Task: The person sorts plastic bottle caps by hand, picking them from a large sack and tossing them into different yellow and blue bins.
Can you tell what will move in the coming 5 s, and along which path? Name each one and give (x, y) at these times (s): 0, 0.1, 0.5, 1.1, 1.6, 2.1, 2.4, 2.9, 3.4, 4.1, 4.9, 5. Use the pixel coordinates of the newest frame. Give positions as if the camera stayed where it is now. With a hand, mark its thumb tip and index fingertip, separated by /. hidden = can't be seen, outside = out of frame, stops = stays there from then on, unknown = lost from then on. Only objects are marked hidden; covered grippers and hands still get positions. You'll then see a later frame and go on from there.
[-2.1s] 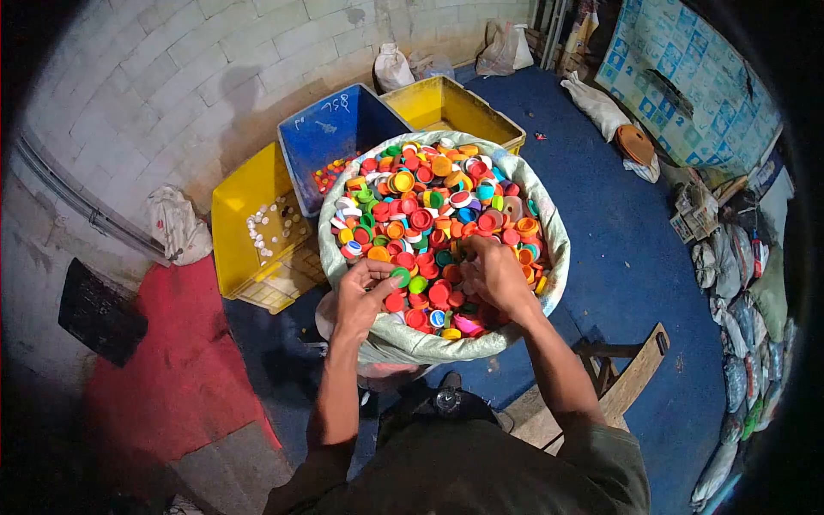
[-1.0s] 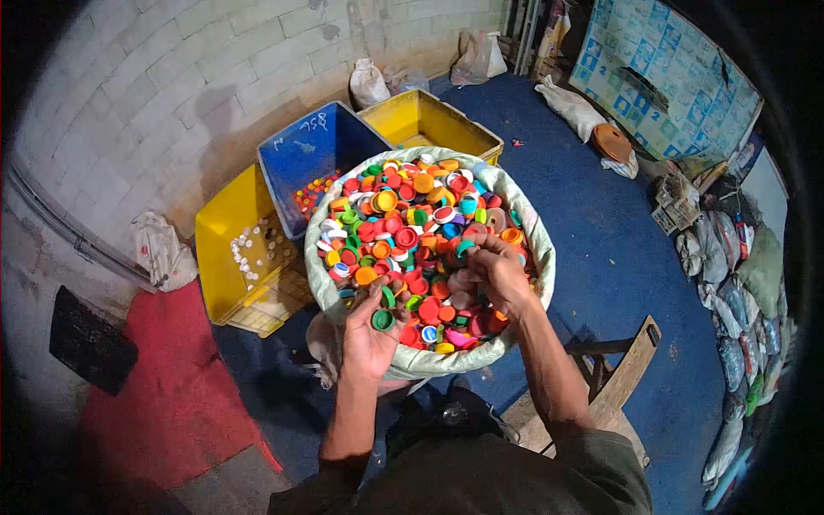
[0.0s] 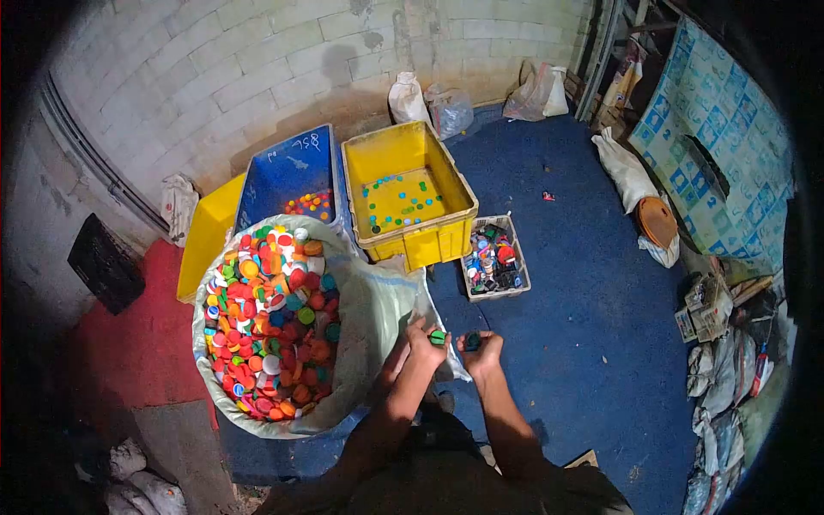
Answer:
green bottle caps: (438, 339) (440, 305) hidden hidden hidden hidden hidden hidden hidden hidden hidden hidden
teal bottle caps: (472, 342) (468, 312) hidden hidden hidden hidden hidden hidden hidden hidden hidden hidden
white bottle caps: hidden hidden hidden hidden (253, 371) (262, 364) (220, 342) (196, 373) (201, 396) (202, 392) (204, 387) (208, 388)
left hand: (419, 316)/(430, 316) (412, 288)/(428, 283) (385, 244)/(404, 228) (360, 394)/(346, 377) (251, 365)/(231, 347) (265, 362)/(252, 338) (214, 337)/(218, 325) (187, 356)/(195, 356) (212, 389)/(208, 380) (231, 388)/(226, 371) (192, 366)/(200, 356) (194, 369)/(203, 358)
right hand: (481, 328)/(475, 329) (480, 300)/(473, 298) (462, 243)/(453, 236) (377, 314)/(382, 298) (304, 358)/(308, 347) (285, 381)/(290, 371) (259, 384)/(258, 365) (253, 390)/(241, 370) (255, 369)/(254, 349) (258, 383)/(253, 370) (256, 375)/(252, 369) (258, 372)/(262, 369)

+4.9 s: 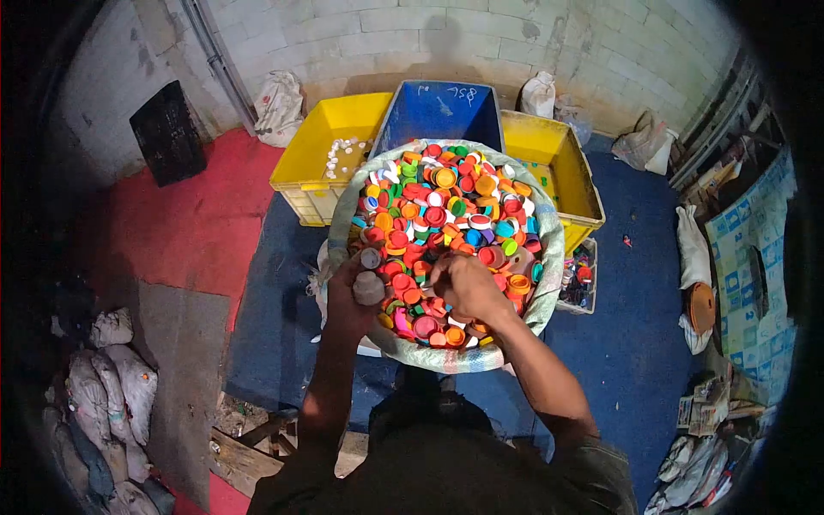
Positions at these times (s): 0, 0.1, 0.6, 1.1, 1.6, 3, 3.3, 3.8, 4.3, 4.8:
white bottle caps: (368, 285) (369, 287) (337, 280) (261, 246) (270, 152) hidden hidden hidden hidden hidden
white bottle caps: hidden hidden (421, 263) (288, 248) (292, 157) hidden hidden hidden hidden hidden
red bottle caps: hidden hidden hidden hidden hidden hidden (362, 211) (363, 217) (364, 222) (378, 230)
left hand: (355, 252)/(375, 244) (352, 257)/(373, 249) (322, 252)/(338, 238) (253, 234)/(262, 232) (245, 156)/(267, 151) (367, 238)/(383, 207) (363, 219)/(369, 197) (351, 211)/(353, 199) (384, 230)/(384, 224) (416, 256)/(416, 224)
right hand: (440, 289)/(436, 281) (437, 287)/(442, 285) (434, 254)/(427, 250) (297, 243)/(288, 233) (302, 166)/(300, 161) (394, 341)/(400, 303) (400, 277)/(412, 260) (393, 245)/(421, 227) (411, 257)/(443, 245) (459, 362)/(455, 339)

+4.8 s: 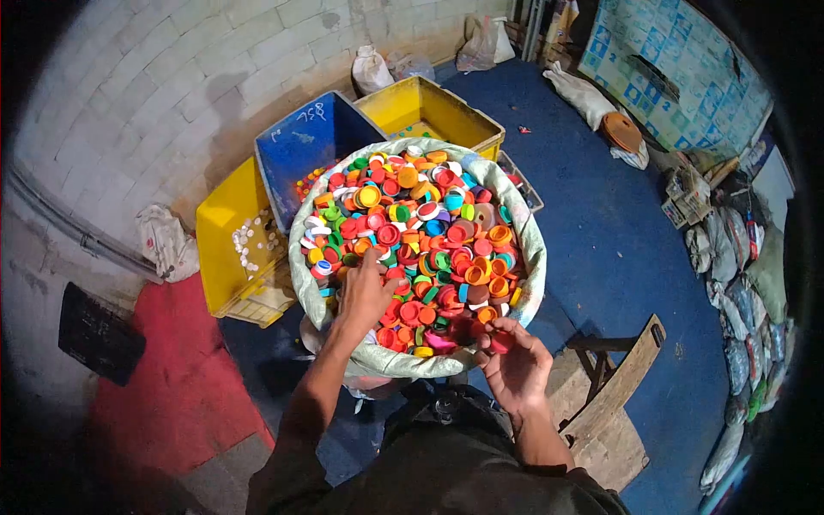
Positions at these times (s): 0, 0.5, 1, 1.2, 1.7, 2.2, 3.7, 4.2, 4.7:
red bottle caps: (358, 287) (378, 283) (399, 279) (406, 285) (333, 323) (261, 321) hidden hidden hidden
red and orange bottle caps: (501, 341) hidden hidden hidden (500, 299) (274, 331) hidden hidden hidden
green and lime bottle caps: hidden hidden hidden hidden hidden hidden hidden (310, 243) (281, 275)
left hand: (401, 281)/(379, 255) (395, 276)/(384, 256) (396, 281)/(405, 276) (405, 285)/(415, 278) (313, 306)/(335, 297) (246, 310)/(257, 307) (337, 258)/(318, 237) (306, 249)/(309, 231) (271, 261)/(277, 250)
right hand: (521, 333)/(502, 320) (513, 297)/(527, 268) (494, 296)/(519, 260) (495, 295)/(521, 258) (514, 308)/(504, 260) (282, 322)/(272, 318) (342, 381)/(343, 345) (361, 320)/(367, 292) (329, 245)/(338, 212)

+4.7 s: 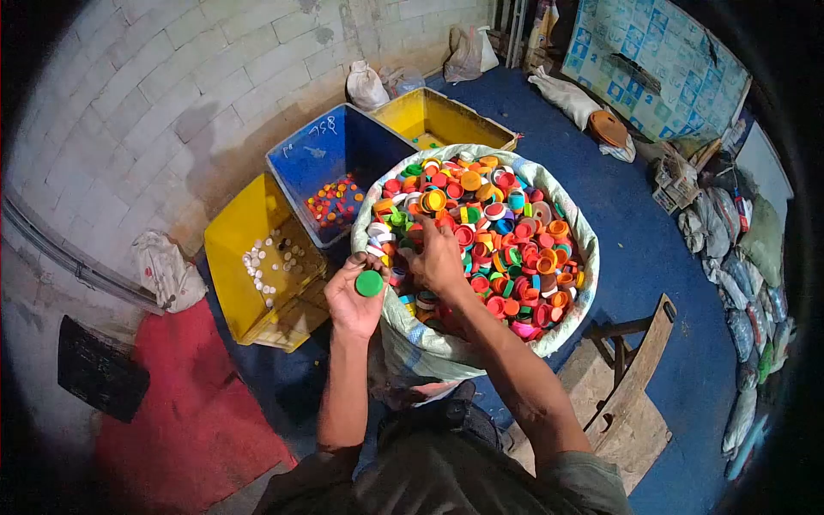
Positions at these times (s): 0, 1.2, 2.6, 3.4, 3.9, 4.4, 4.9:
green and lime bottle caps: (368, 283) hidden (412, 283) (409, 290) (467, 317) (626, 319) (589, 257)
green bottle caps: hidden hidden hidden (457, 206) (546, 267) (650, 268) (608, 230)
left hand: (356, 268)/(361, 256) (404, 220)/(400, 208) (406, 249)/(417, 248) (402, 256)/(415, 256) (467, 287)/(474, 280) (620, 298)/(629, 295) (585, 244)/(586, 241)
right hand: (408, 250)/(416, 215) (493, 262)/(503, 242) (484, 225)/(492, 186) (468, 218)/(464, 181) (557, 266)/(547, 245) (658, 265)/(647, 253) (614, 223)/(602, 219)

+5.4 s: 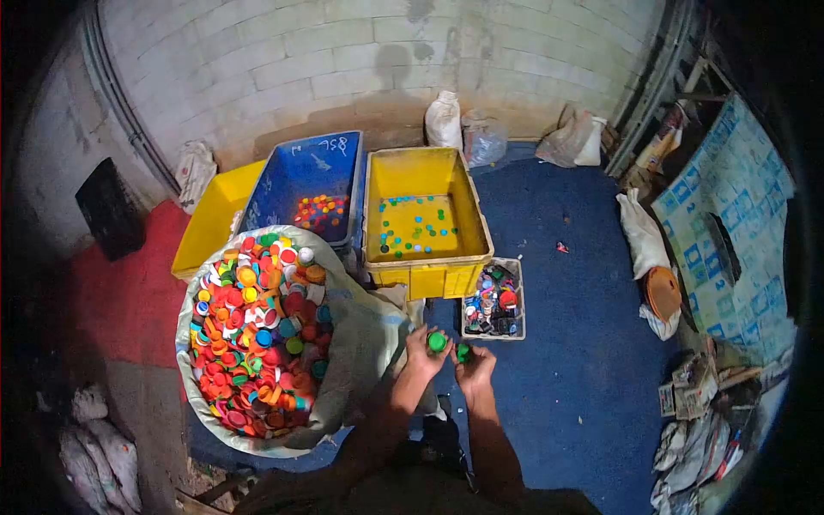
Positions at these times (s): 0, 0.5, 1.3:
left hand: (424, 324)/(434, 326) (450, 299)/(439, 288) (290, 449)/(288, 429)
right hand: (477, 345)/(469, 340) (487, 272)/(480, 269) (368, 366)/(375, 361)

